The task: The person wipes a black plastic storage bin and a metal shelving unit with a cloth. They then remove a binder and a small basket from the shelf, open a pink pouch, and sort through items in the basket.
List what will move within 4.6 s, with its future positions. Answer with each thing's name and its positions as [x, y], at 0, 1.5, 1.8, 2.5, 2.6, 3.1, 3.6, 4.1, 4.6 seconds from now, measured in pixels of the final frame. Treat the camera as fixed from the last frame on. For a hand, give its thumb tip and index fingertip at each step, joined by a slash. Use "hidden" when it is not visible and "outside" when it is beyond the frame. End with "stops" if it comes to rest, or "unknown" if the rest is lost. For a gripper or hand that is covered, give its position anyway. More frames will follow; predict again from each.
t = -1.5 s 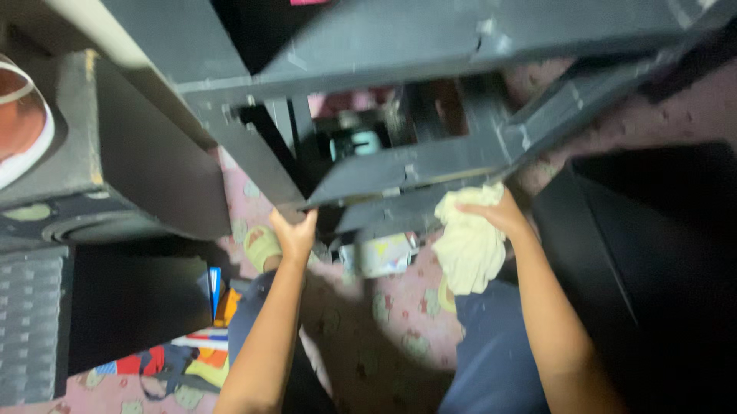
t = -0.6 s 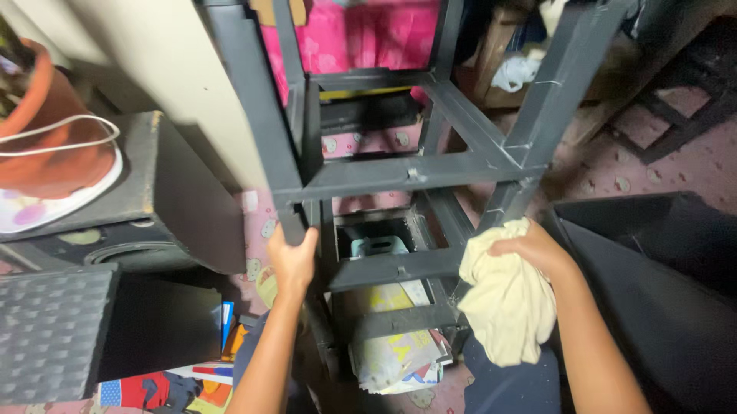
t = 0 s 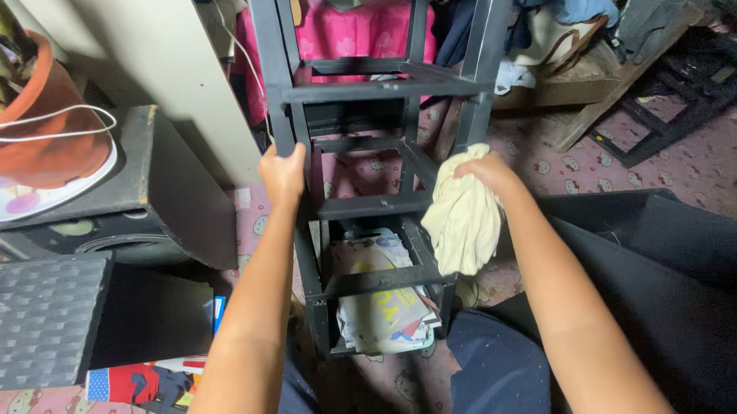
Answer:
black shelving frame: [380, 173] [390, 181] [393, 186] stops
pale yellow cloth: [463, 213] [468, 279] [470, 283] [465, 281] [469, 283] [463, 355] [440, 377] [486, 360] [521, 389]
blue and white decorated binder: [386, 322] [386, 322] [386, 322] [394, 293] [395, 294] [398, 287] [401, 287] [404, 309] [403, 328]
right hand: [457, 174]/[458, 167] [450, 229]/[448, 236] [453, 245]/[453, 244] [453, 245]/[454, 243] [454, 246]/[454, 242] [432, 326]/[443, 293] [413, 349]/[439, 302] [467, 316]/[460, 317] [512, 335]/[482, 325]

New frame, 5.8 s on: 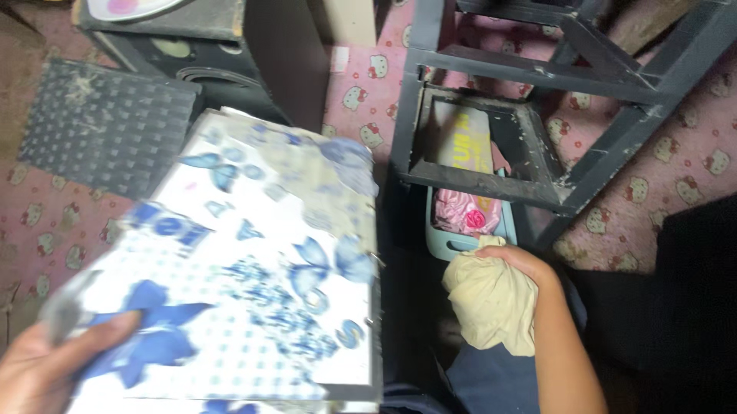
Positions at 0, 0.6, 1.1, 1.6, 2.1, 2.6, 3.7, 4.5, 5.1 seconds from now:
pale yellow cloth: [492, 299] [493, 314] [484, 319] [479, 322] [472, 318] [469, 315] [460, 335] [485, 291] [470, 315]
blue and white decorated binder: [236, 270] [76, 128] [100, 124] [177, 181] stops
frosted bag with yellow lettering: [458, 138] [458, 138] [458, 138] [458, 138] [465, 140] [467, 197] [97, 134] [135, 151] [162, 163]
pink zip pouch: [500, 159] [500, 159] [500, 159] [500, 159] [500, 159] [500, 159] [500, 159] [497, 129] [495, 169]
left hand: [124, 321]/[125, 283] [5, 213]/[16, 196] [30, 188]/[54, 181] [268, 242]/[261, 228] [457, 173]/[463, 175] [446, 214]/[446, 214] [141, 196]/[88, 208] [485, 113]/[484, 120] [461, 171]/[473, 163]
right hand: [478, 252]/[468, 244] [480, 265]/[472, 259] [471, 271]/[468, 269] [463, 280]/[479, 246] [459, 281]/[485, 240] [451, 282]/[477, 245] [443, 293]/[478, 246] [460, 273]/[493, 229] [445, 276]/[479, 234]

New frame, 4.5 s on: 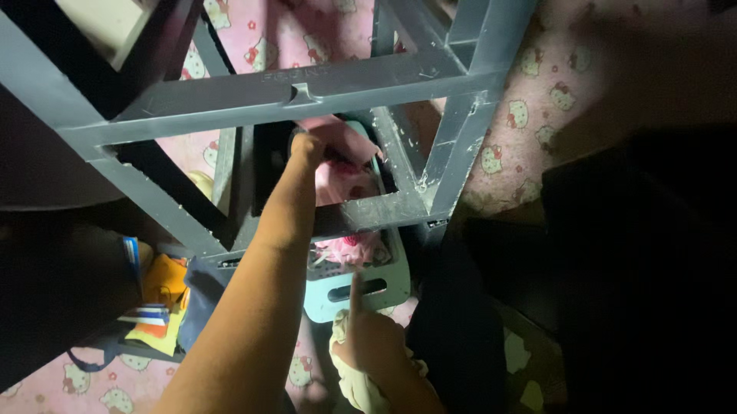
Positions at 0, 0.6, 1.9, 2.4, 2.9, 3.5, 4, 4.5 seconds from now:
pale yellow cloth: [363, 374] [362, 398] [331, 390] outside stops
pink zip pouch: [340, 138] [307, 231] [296, 324] [297, 342] [255, 365] [241, 365] [256, 370] [243, 381]
left hand: [323, 121]/[326, 128] [276, 254]/[286, 239] [260, 320]/[274, 321] [265, 313]/[284, 314] [207, 337]/[236, 312] [176, 335]/[223, 318] outside/[229, 343] outside/[239, 366]
right hand: [342, 343]/[362, 274] [333, 345]/[353, 279] [344, 324]/[358, 281] [293, 363]/[300, 352] outside outside outside/[270, 402] outside

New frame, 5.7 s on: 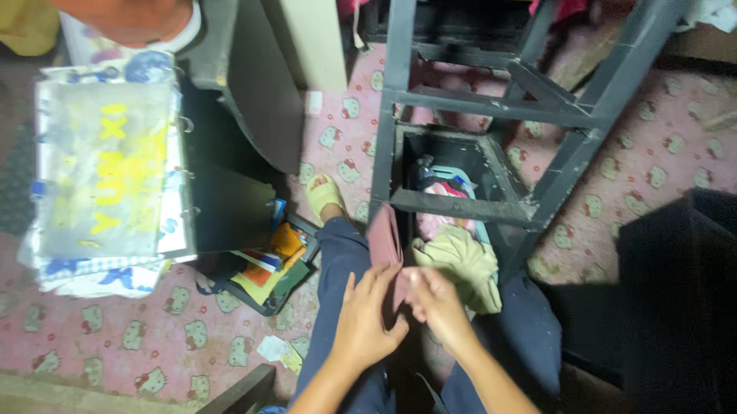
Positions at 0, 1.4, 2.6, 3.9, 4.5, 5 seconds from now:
pale yellow cloth: [461, 262] [461, 262] [461, 262] [439, 249] [525, 333] [472, 332]
pink zip pouch: [387, 253] [386, 276] [375, 327] [199, 70] hidden hidden
left hand: [400, 309]/[388, 264] [354, 297]/[345, 292] [334, 384]/[316, 395] [215, 73]/[207, 67] [427, 272]/[427, 245] [431, 275]/[433, 251]
right hand: [412, 278]/[401, 274] [381, 293]/[378, 294] [423, 261]/[423, 266] [454, 269]/[467, 251] [530, 313]/[527, 305] [514, 298]/[522, 292]

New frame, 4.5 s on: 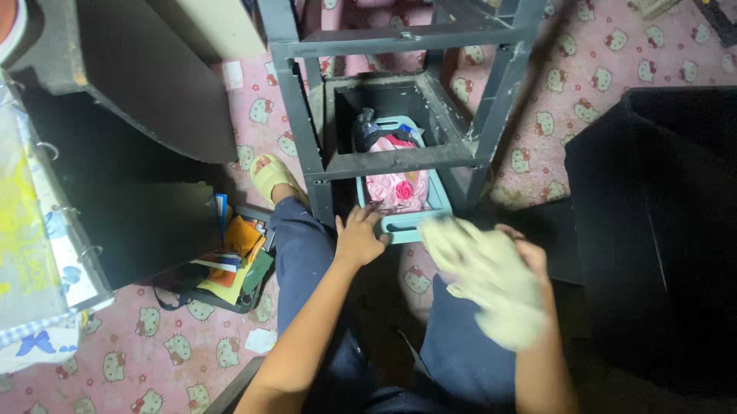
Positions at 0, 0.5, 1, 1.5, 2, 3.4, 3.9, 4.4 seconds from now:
pale yellow cloth: [489, 279] [438, 292] [388, 335] [413, 305] [409, 306] [587, 149] [443, 152] [434, 145]
light blue plastic basket: [398, 182] [406, 181] [404, 180] [405, 178] [407, 183] [400, 258] [403, 257] [407, 256]
left hand: [386, 240]/[380, 213] [393, 240]/[390, 215] [411, 251]/[398, 211] [402, 237]/[396, 211] [395, 243]/[392, 216] [407, 372]/[398, 317] [412, 374]/[401, 313] [423, 345]/[391, 293]
right hand: [496, 253]/[492, 245] [477, 243]/[485, 234] [403, 263]/[417, 246] [411, 262]/[412, 239] [410, 273]/[413, 243] [670, 145]/[685, 129] [434, 173]/[438, 154] [435, 250]/[438, 235]

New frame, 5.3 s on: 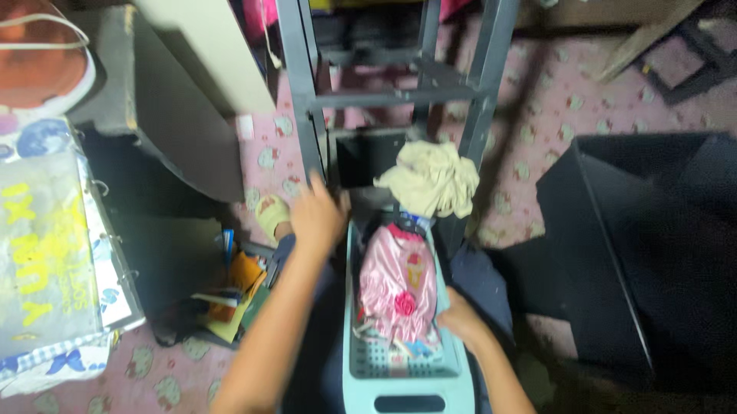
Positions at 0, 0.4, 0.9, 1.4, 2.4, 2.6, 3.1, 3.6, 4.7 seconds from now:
black shelving frame: [394, 103] [389, 93] [389, 82] [384, 106] stops
light blue plastic basket: [401, 310] [405, 310] [425, 307] [459, 315] [275, 349] [277, 379] outside [267, 407] [296, 404]
pink satin garment with rosette: [398, 285] [398, 285] [398, 285] [398, 285] [398, 285] [398, 285] outside outside outside
black fabric piece: [397, 222] [397, 222] [397, 222] [397, 222] [397, 222] [397, 222] [397, 222] [397, 222] outside
left hand: [347, 199]/[310, 177] [314, 82]/[277, 64] [314, 71]/[278, 52] [347, 97]/[291, 75] [291, 401]/[235, 399] outside outside outside outside/[142, 408]
right hand: [441, 322]/[431, 294] [456, 348]/[439, 311] [482, 370]/[463, 328] [515, 392]/[501, 334] [347, 287]/[340, 278] [339, 313]/[324, 303] [330, 348]/[315, 345] [333, 349]/[331, 339] [341, 357]/[360, 352]

